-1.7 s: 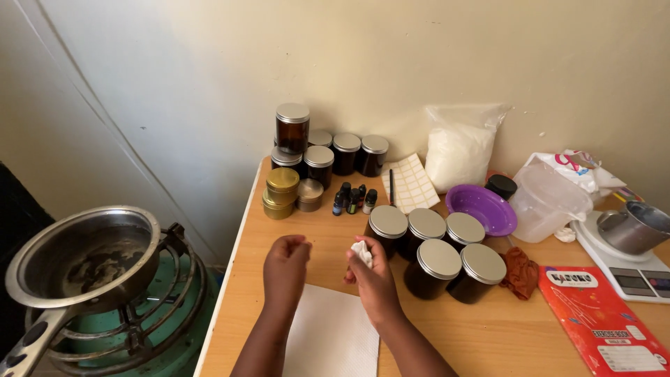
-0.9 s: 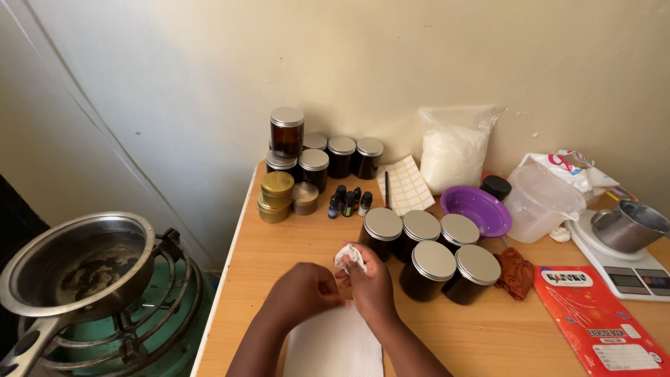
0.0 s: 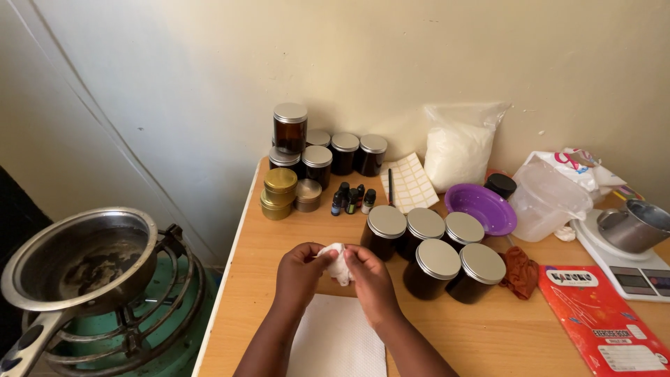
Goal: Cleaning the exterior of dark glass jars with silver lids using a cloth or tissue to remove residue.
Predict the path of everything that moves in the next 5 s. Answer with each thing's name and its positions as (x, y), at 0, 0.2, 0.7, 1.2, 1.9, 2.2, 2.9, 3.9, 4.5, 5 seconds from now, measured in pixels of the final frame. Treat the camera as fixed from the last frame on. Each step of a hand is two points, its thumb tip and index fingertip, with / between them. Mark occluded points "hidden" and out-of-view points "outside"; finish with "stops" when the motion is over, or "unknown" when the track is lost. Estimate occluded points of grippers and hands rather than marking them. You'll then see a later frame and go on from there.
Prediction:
dark amber glass jar with silver lid: (290, 129) (290, 129) (290, 129) (292, 126) (306, 121) (307, 227) (324, 259) (320, 256) (312, 251) (322, 259)
small crumpled white wipe: (336, 262) (339, 268) (353, 261) (347, 271) (344, 274) (349, 264) (348, 263) (333, 263) (364, 250) (367, 246)
left hand: (334, 253)/(330, 260) (340, 260)/(334, 261) (303, 233)/(299, 226) (310, 134)/(253, 119) (331, 128)/(286, 100) (329, 243)/(296, 207) (329, 276)/(325, 235) (341, 277)/(319, 236) (332, 263)/(307, 230) (305, 239)/(326, 245)
right hand: (348, 252)/(337, 249) (342, 257)/(335, 249) (351, 253)/(352, 243) (347, 261)/(344, 251) (345, 263)/(340, 251) (350, 255)/(350, 246) (354, 258)/(355, 241) (344, 274)/(323, 283) (374, 251)/(370, 230) (386, 237)/(376, 226)

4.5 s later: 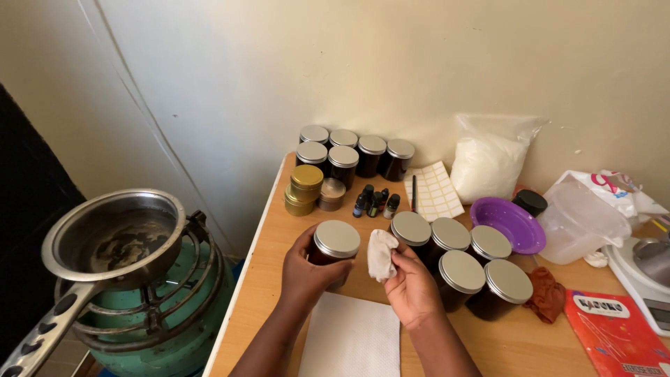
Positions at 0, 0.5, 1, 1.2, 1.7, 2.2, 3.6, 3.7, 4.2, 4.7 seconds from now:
dark amber glass jar with silver lid: (333, 249) (341, 258) (332, 250) (340, 257) (354, 258) (240, 218) (347, 264) (350, 265) (350, 287) (357, 281)
small crumpled white wipe: (381, 253) (385, 250) (398, 240) (387, 242) (380, 245) (332, 261) (306, 256) stops
white paper towel sheet: (352, 337) (352, 337) (352, 337) (352, 337) (352, 337) (352, 337) (362, 254) (361, 265) (366, 272) (374, 296)
left hand: (351, 262)/(328, 228) (326, 236)/(345, 245) (320, 235)/(337, 240) (352, 270)/(339, 242) (380, 294)/(358, 243) (204, 232)/(259, 199) (340, 244)/(354, 254) (344, 249)/(361, 255) (329, 243)/(331, 252) (364, 311)/(367, 243)
right hand: (392, 255)/(389, 234) (405, 242)/(396, 230) (405, 245)/(407, 225) (400, 246)/(404, 228) (385, 261)/(387, 246) (341, 258)/(341, 250) (350, 274)/(379, 237) (369, 271)/(387, 236) (381, 276)/(357, 246) (375, 254)/(364, 245)

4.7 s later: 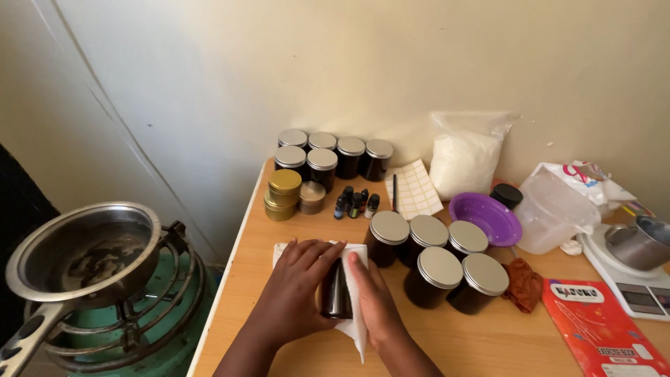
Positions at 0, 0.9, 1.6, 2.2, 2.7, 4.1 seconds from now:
dark amber glass jar with silver lid: (334, 285) (360, 281) (352, 290) (348, 282) (363, 292) (363, 291)
white paper towel sheet: (355, 298) (377, 326) (376, 321) (367, 291) (390, 315) (359, 283)
left hand: (345, 314)/(344, 245) (365, 324)/(346, 242) (358, 316)/(349, 248) (360, 315)/(344, 246) (370, 338)/(349, 248) (366, 329)/(351, 237)
right hand: (353, 256)/(343, 248) (379, 242)/(340, 260) (367, 252)/(335, 251) (375, 245)/(356, 247) (376, 248)/(337, 255) (394, 249)/(343, 250)

